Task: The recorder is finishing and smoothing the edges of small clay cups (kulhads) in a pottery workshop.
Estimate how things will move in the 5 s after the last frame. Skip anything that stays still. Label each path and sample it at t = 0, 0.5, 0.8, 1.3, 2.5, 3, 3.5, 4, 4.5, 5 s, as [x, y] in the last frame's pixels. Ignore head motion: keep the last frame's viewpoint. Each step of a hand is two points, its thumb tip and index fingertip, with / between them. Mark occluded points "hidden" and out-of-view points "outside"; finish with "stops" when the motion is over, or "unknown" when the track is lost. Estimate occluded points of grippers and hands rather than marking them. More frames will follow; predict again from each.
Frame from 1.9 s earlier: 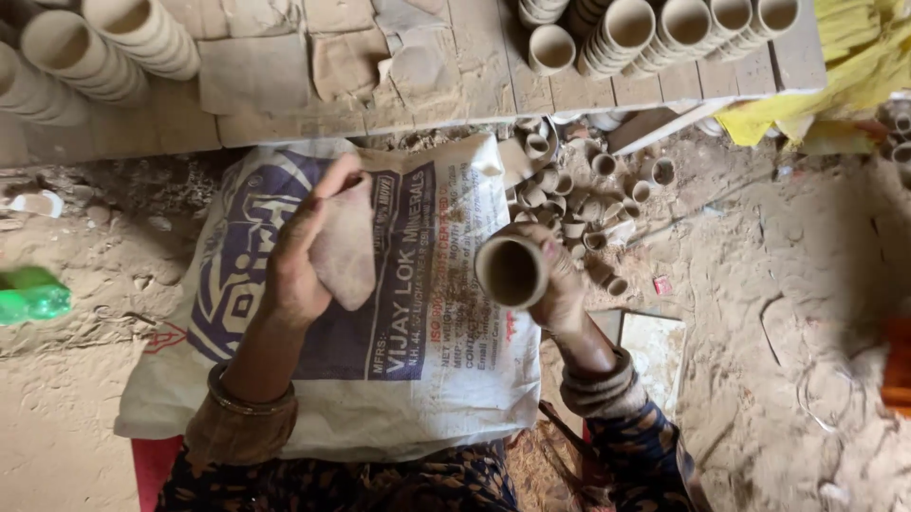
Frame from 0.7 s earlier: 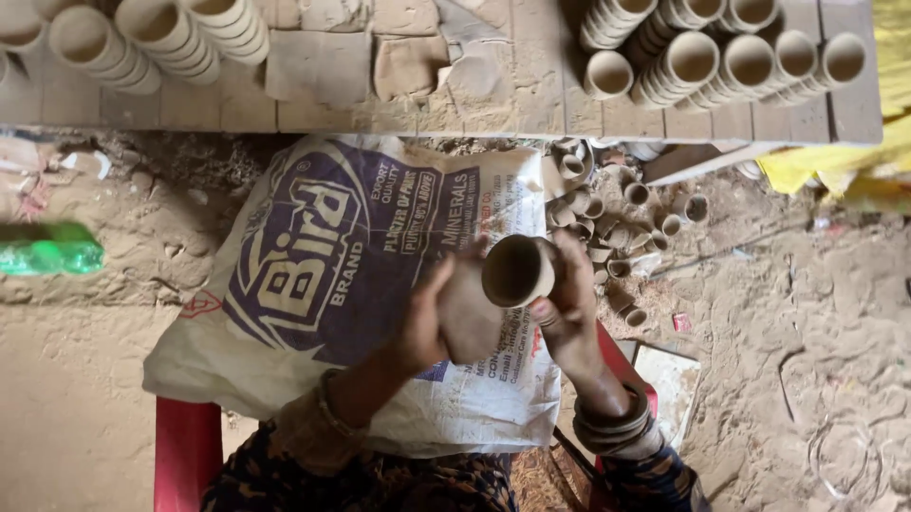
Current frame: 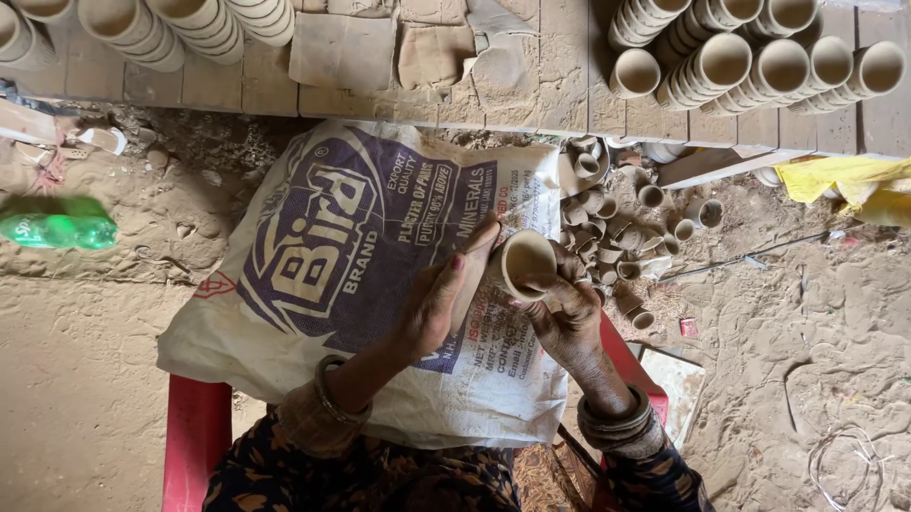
small ribbed clay cup: [525, 266] [509, 277] [521, 267] [512, 270] [521, 296] [521, 301] [538, 301] [545, 274] [509, 287] [515, 290]
worn sandpaper piece: [473, 277] [483, 244] [493, 235] hidden [489, 267] [494, 274] [510, 275] [457, 247] [482, 279] [496, 272]
left hand: [452, 256]/[489, 221] [504, 260]/[495, 217] [505, 231]/[506, 185] [443, 207]/[472, 161] [474, 287]/[505, 235] [494, 318]/[517, 262] [532, 324]/[546, 268] [435, 234]/[473, 195] [465, 257]/[506, 218] [489, 269]/[516, 227]
right hand: [513, 301]/[520, 278] [505, 290]/[512, 296] [528, 294]/[533, 273] [515, 311]/[522, 293] [541, 286]/[524, 261] [498, 320]/[526, 270] [499, 306]/[522, 268] [517, 304]/[562, 252] [502, 314]/[529, 253] [491, 323]/[532, 257]

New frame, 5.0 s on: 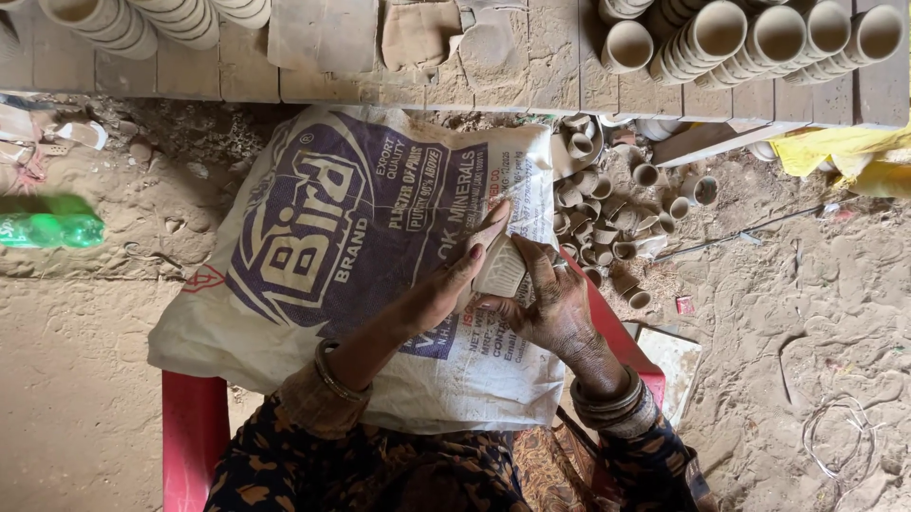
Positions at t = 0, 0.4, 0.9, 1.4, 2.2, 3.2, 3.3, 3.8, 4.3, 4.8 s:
small ribbed clay cup: [501, 269] [523, 264] [530, 270] [524, 271] [522, 276] [535, 234] [533, 237] [509, 245] [522, 230] [533, 224]
worn sandpaper piece: [481, 250] [468, 262] [483, 257] [480, 259] [471, 264] [460, 257] [460, 257] [463, 260] [457, 234] [490, 251]
left hand: [474, 247]/[501, 205] [450, 243]/[479, 199] [472, 280]/[503, 219] [467, 279]/[495, 223] [455, 273]/[484, 216] [435, 247]/[466, 199] [434, 248]/[466, 198] [452, 244]/[477, 204] [473, 267]/[477, 221] [503, 281]/[504, 231]
right hand: [478, 303]/[518, 234] [531, 306]/[552, 235] [504, 295]/[554, 234] [489, 295]/[515, 257] [501, 297]/[537, 260] [574, 234]/[526, 234] [570, 235]/[524, 239] [520, 275]/[513, 258] [534, 254]/[526, 226] [537, 255]/[537, 233]

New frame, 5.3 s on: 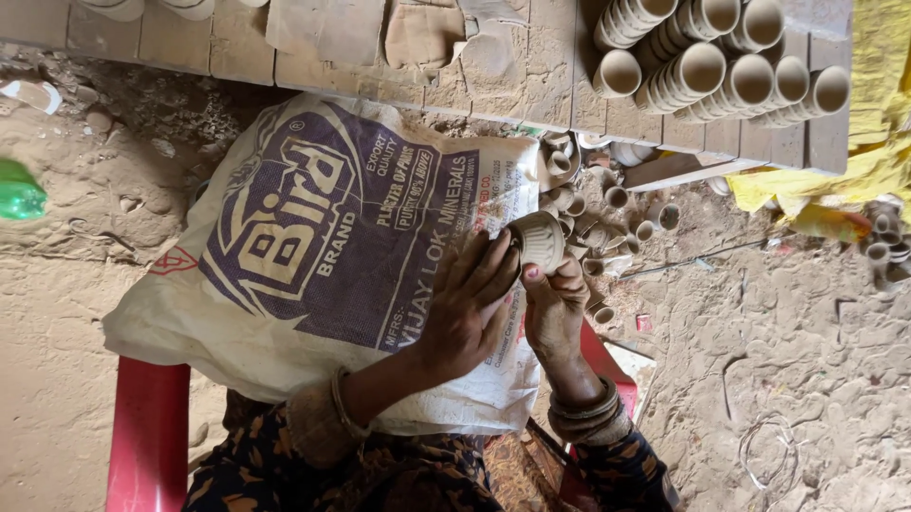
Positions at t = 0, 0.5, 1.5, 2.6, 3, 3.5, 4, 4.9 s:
small ribbed clay cup: [537, 243] [529, 240] [529, 241] [512, 245] [521, 241] [528, 250] hidden hidden
worn sandpaper piece: [492, 266] [489, 254] [499, 247] [464, 217] [475, 244] [491, 246] [482, 235] [490, 246]
left hand: [508, 292]/[515, 249] [498, 262]/[504, 222] [506, 265]/[523, 229] [470, 239]/[479, 200] [491, 281]/[509, 243] [512, 283]/[528, 242] [512, 264]/[520, 228] [515, 284]/[529, 240]
right hand: [534, 266]/[539, 260] [528, 260]/[536, 259] [529, 264]/[531, 242] [535, 261]/[526, 233] [517, 273]/[519, 251] [524, 269]/[526, 251] [513, 267]/[511, 258] [517, 279]/[519, 264]

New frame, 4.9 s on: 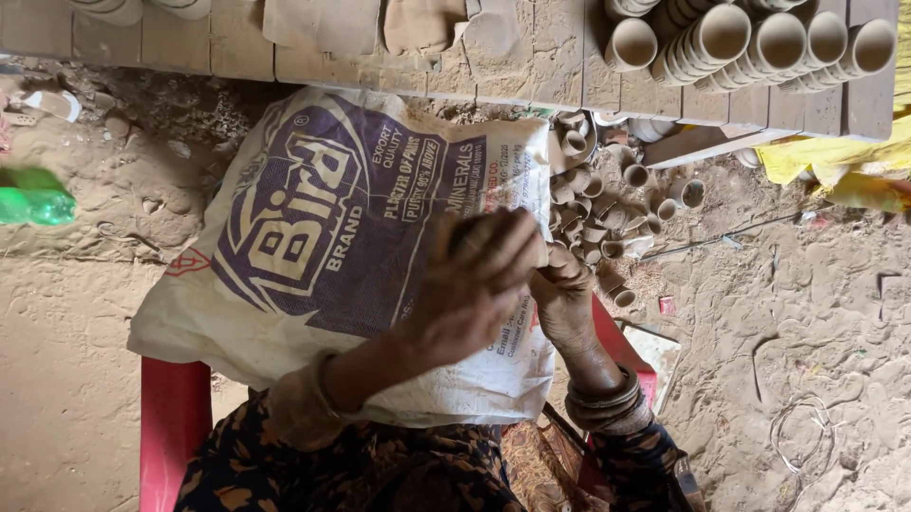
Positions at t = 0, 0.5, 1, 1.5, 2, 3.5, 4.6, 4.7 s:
small ribbed clay cup: hidden [523, 241] [515, 244] [505, 247] [520, 239] [531, 259] [554, 281] [552, 291]
worn sandpaper piece: [491, 239] [494, 241] [485, 236] [463, 253] [463, 251] [470, 262] [514, 275] [515, 292]
left hand: [518, 276]/[530, 231] [506, 252]/[516, 213] [518, 273]/[524, 234] [467, 216]/[495, 209] [489, 264]/[490, 211] [444, 236]/[491, 210] [531, 310]/[554, 285] [537, 325]/[550, 307]
right hand: [523, 271]/[525, 256] [519, 268]/[519, 263] [518, 271]/[518, 257] [507, 286]/[509, 269] [535, 267]/[527, 238] [517, 297]/[559, 230] [552, 264]/[570, 240] [551, 282]/[572, 255]

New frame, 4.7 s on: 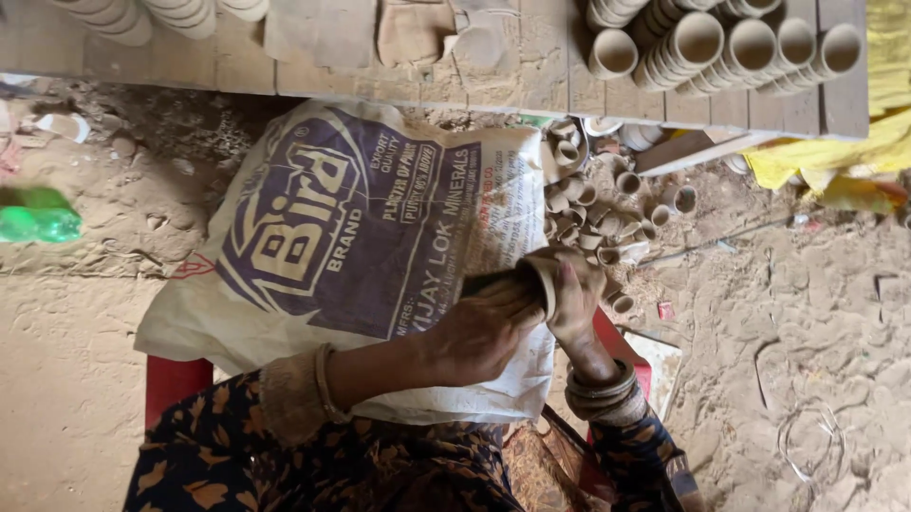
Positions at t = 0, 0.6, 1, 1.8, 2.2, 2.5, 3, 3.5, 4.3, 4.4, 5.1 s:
small ribbed clay cup: [541, 287] [535, 285] [532, 276] [531, 195] [576, 129] [626, 32] [625, 38] [614, 0] stops
worn sandpaper piece: [505, 289] [518, 309] [508, 298] [323, 140] [288, 128] [284, 136] [292, 142] [295, 130] [292, 119] [293, 118] [320, 130]
left hand: [527, 321]/[540, 304] [527, 318]/[538, 293] [521, 326]/[537, 299] [293, 110]/[320, 80] [245, 92]/[283, 85] [236, 92]/[271, 97] [246, 98]/[286, 111] [251, 90]/[291, 97] [246, 88]/[279, 82] [248, 84]/[280, 74] [279, 89]/[310, 86]
right hand: [542, 280]/[561, 253] [561, 269]/[536, 250] [552, 268]/[525, 245] [548, 203]/[553, 171] [577, 135]/[588, 118] [638, 47]/[642, 46] [632, 52]/[636, 56] [607, 54]/[600, 62] [545, 354]/[538, 333] [540, 375]/[534, 355] [575, 416]/[563, 380]

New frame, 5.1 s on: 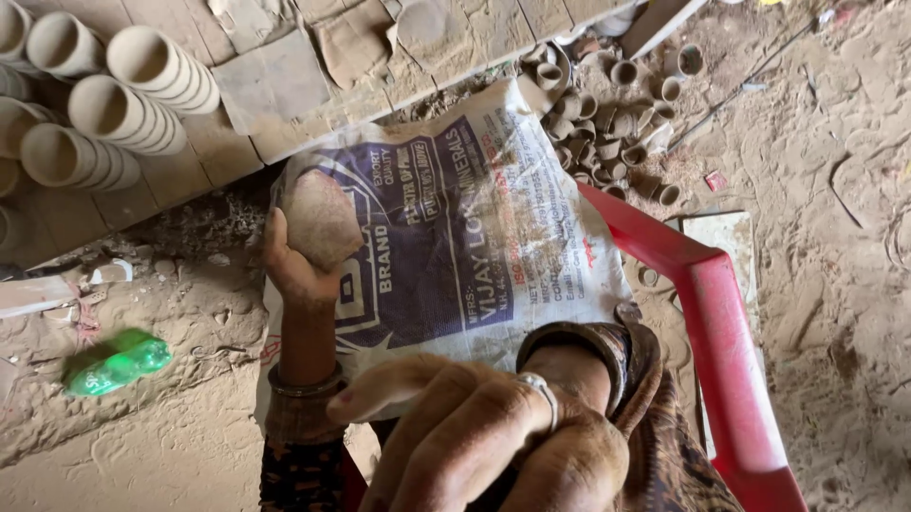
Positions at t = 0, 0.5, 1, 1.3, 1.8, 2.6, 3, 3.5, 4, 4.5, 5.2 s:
small ribbed clay cup: outside outside outside outside outside outside [555, 94] [570, 134] [563, 140] [571, 123] [553, 83]
worn sandpaper piece: [322, 219] [312, 216] [320, 226] [314, 238] [317, 253] [320, 237] [354, 171] [392, 52] [408, 37] stops
left hand: [271, 208]/[292, 185] [263, 207]/[280, 183] [265, 211]/[288, 189] [256, 216]/[284, 198] [258, 231]/[285, 221] [258, 217]/[289, 201] [320, 138]/[335, 120] [338, 47]/[315, 7] [414, 116]/[379, 56] [396, 141]/[394, 117] [440, 196]/[436, 201]
right hand: [679, 360]/[651, 330] [693, 279]/[640, 231] [649, 120]/[606, 76] [524, 51]/[559, 29] outside [469, 32]/outside [599, 73]/[554, 80] [592, 111]/[552, 128] [590, 120]/[547, 133] [604, 112]/[553, 129] [600, 98]/[556, 122]

